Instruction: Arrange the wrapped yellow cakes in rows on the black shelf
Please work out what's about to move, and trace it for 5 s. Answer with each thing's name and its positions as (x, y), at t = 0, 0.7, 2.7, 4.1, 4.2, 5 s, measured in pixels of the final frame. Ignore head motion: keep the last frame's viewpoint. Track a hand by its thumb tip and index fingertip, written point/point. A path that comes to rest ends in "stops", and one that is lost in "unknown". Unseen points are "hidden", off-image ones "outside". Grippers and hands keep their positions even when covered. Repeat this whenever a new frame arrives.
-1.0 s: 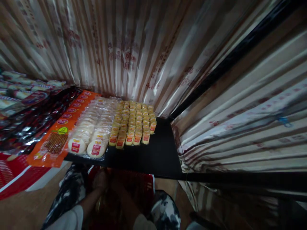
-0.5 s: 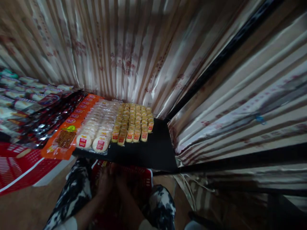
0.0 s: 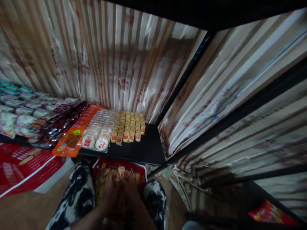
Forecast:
wrapped yellow cake: (120, 173) (147, 148) (144, 132) stops
left hand: (118, 179)/(118, 177) (144, 154)/(145, 150) (148, 141)/(147, 137) unknown
right hand: (120, 176)/(120, 173) (147, 152)/(148, 147) (147, 135)/(148, 131) (113, 178)/(109, 175) (113, 177)/(110, 174) (133, 165)/(132, 164)

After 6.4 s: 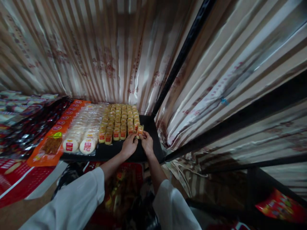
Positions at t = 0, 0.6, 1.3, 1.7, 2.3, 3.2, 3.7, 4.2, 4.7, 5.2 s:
left hand: (136, 140)/(138, 135) (134, 140)/(137, 136) (137, 138)/(139, 134) (138, 140)/(140, 135) (139, 141)/(140, 135) (139, 141)/(140, 134) (139, 141)/(140, 134) (128, 168)/(134, 166) (95, 194)/(98, 185) unknown
right hand: (140, 134)/(141, 132) (137, 134)/(139, 128) (138, 135)/(137, 128) (145, 123)/(144, 120) (142, 118)/(137, 116) (142, 110)/(134, 110) unknown

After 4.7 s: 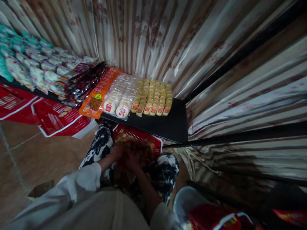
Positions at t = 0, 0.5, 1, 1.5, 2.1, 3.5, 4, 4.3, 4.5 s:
wrapped yellow cake: hidden (129, 143) (138, 144) (150, 139) (166, 131) (175, 90) stops
right hand: (125, 156)/(122, 147) (136, 149)/(132, 148) (147, 146)/(145, 142) (159, 144)/(160, 137) (170, 133)/(176, 128) (176, 93)/(176, 90) (174, 94)/(174, 94) unknown

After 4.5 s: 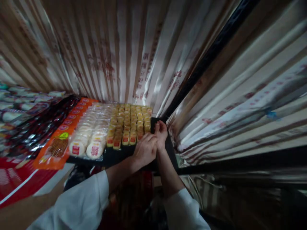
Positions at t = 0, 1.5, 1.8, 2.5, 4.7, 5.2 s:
left hand: (154, 145)/(160, 141) (106, 207)/(110, 198) (107, 210)/(114, 196) (124, 200)/(131, 184) unknown
right hand: (158, 124)/(159, 122) (112, 205)/(110, 208) (113, 208)/(108, 207) unknown

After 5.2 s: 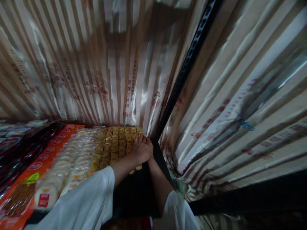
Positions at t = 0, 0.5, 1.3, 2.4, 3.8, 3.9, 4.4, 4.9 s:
wrapped yellow cake: hidden hidden hidden outside (143, 141) stops

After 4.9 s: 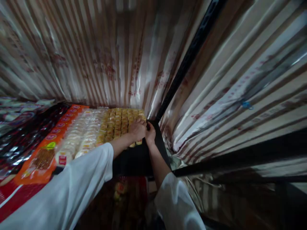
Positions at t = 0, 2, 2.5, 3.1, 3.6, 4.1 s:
wrapped yellow cake: hidden hidden (125, 188) (152, 133) (146, 125) (145, 126)
left hand: (146, 128)/(147, 128) (109, 191)/(110, 184) (121, 186)/(127, 174) (143, 133)/(149, 128) (143, 124)/(145, 124) (146, 128)/(145, 128)
right hand: (145, 127)/(147, 122) (116, 195)/(113, 184) (126, 197)/(123, 186) (153, 138)/(153, 133) (148, 128)/(147, 125) (146, 129)/(145, 124)

